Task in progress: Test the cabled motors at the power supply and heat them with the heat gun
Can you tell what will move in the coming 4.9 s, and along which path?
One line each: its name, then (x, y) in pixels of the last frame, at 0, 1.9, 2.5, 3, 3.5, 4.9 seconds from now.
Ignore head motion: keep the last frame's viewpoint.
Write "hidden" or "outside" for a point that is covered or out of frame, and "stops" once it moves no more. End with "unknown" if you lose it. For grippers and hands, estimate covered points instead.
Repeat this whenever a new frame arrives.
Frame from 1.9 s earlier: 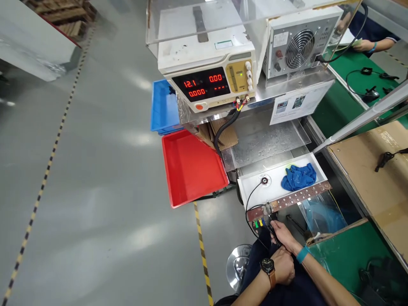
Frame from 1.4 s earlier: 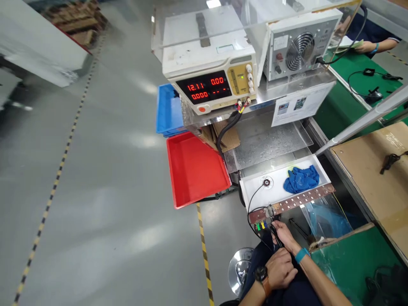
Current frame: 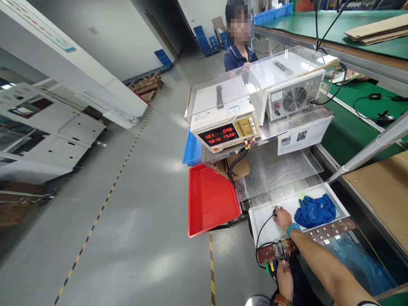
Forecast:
small motor with black cable: (275, 213) hidden outside stops

